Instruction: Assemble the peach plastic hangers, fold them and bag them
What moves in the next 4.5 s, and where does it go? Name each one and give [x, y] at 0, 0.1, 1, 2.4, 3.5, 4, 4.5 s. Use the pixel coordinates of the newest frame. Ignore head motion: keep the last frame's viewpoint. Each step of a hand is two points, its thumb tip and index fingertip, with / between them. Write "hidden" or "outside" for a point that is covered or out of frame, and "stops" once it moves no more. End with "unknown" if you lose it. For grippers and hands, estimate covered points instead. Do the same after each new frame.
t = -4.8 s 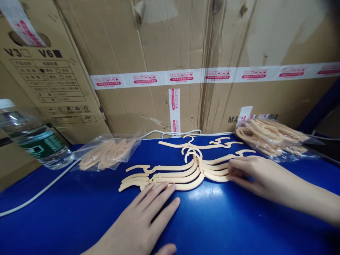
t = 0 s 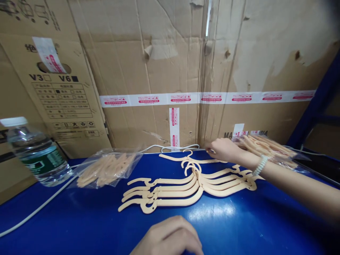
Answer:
peach plastic folding hanger: [188, 158] [188, 158] [188, 158] [208, 172] [216, 196] [210, 174] [200, 199]
small peach hanger end piece: hidden hidden [163, 186] [145, 184] [141, 191] [132, 193] hidden
right hand: [210, 150]/[209, 152] [207, 149]/[206, 150] [207, 160]/[204, 160] [236, 188]/[232, 182] unknown

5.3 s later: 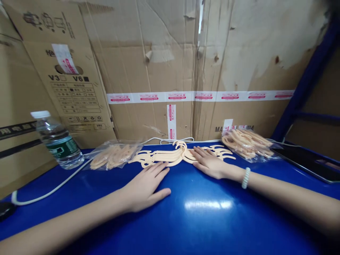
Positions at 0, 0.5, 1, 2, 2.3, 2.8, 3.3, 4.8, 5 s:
peach plastic folding hanger: [182, 153] [183, 161] stops
peach plastic folding hanger: [182, 157] [183, 161] [183, 161] [182, 165] [182, 166] [185, 173] [186, 175] [182, 170] [183, 185]
stack of peach plastic hangers: [182, 149] [183, 158] stops
left hand: [170, 192]/[172, 170] [162, 195]/[165, 171] [156, 186]/[156, 166] [153, 183]/[155, 174] [153, 182]/[154, 181] [150, 180]/[153, 182] [147, 176]/[152, 179] [150, 173]/[149, 164] [153, 176]/[149, 161]
right hand: [193, 163]/[190, 151] [211, 162]/[206, 157] [217, 162]/[210, 161] [218, 173]/[211, 169] [217, 173]/[211, 170] [218, 172]/[217, 174] [219, 172]/[220, 173] [218, 163]/[216, 153] [215, 168]/[212, 159]

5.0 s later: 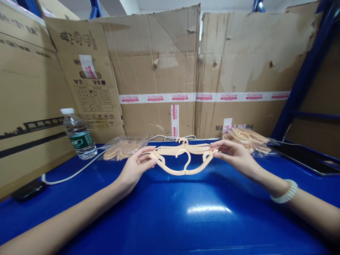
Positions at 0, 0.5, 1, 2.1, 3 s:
peach plastic folding hanger: [185, 169] [181, 188] [182, 186] [188, 179] [184, 180]
left hand: [160, 160]/[155, 150] [166, 164]/[162, 155] [170, 170]/[164, 160] [179, 198]/[185, 170] [169, 188]/[177, 176]
right hand: [212, 154]/[210, 148] [197, 173]/[201, 172] [195, 189]/[184, 183] [196, 187]/[189, 180] [199, 184]/[189, 183]

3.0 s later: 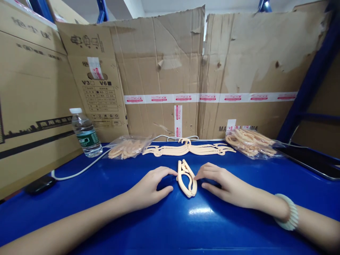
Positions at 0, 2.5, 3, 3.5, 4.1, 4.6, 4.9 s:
peach plastic folding hanger: [189, 150] [189, 150] [189, 150] [189, 150] [190, 149] [193, 152] [200, 137]
right hand: [202, 184]/[192, 183] [210, 169]/[199, 152] [210, 168]/[200, 157] [219, 153]/[212, 146] [218, 156]/[209, 152] [216, 159]/[216, 160] [220, 150]/[222, 150]

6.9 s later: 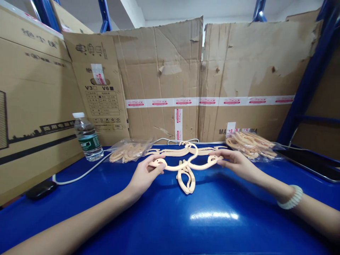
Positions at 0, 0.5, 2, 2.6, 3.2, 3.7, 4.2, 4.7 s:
peach plastic folding hanger: [186, 164] [187, 190] [193, 183] [192, 184] [202, 180] [203, 176] [201, 173] [200, 174]
peach plastic folding hanger: [186, 179] [186, 179] [186, 179] [186, 179] [186, 179] [184, 174] [182, 171] [182, 171]
left hand: [168, 165]/[166, 157] [174, 169]/[164, 157] [184, 190]/[188, 170] [183, 194]/[191, 174] [179, 207]/[188, 190] [184, 216]/[196, 192] [182, 208]/[191, 187] [179, 201]/[186, 179]
right hand: [214, 162]/[209, 158] [206, 179]/[204, 174] [208, 189]/[196, 179] [208, 190]/[197, 184] [207, 177]/[196, 173] [205, 196]/[195, 169] [199, 189]/[194, 167] [202, 187]/[195, 169]

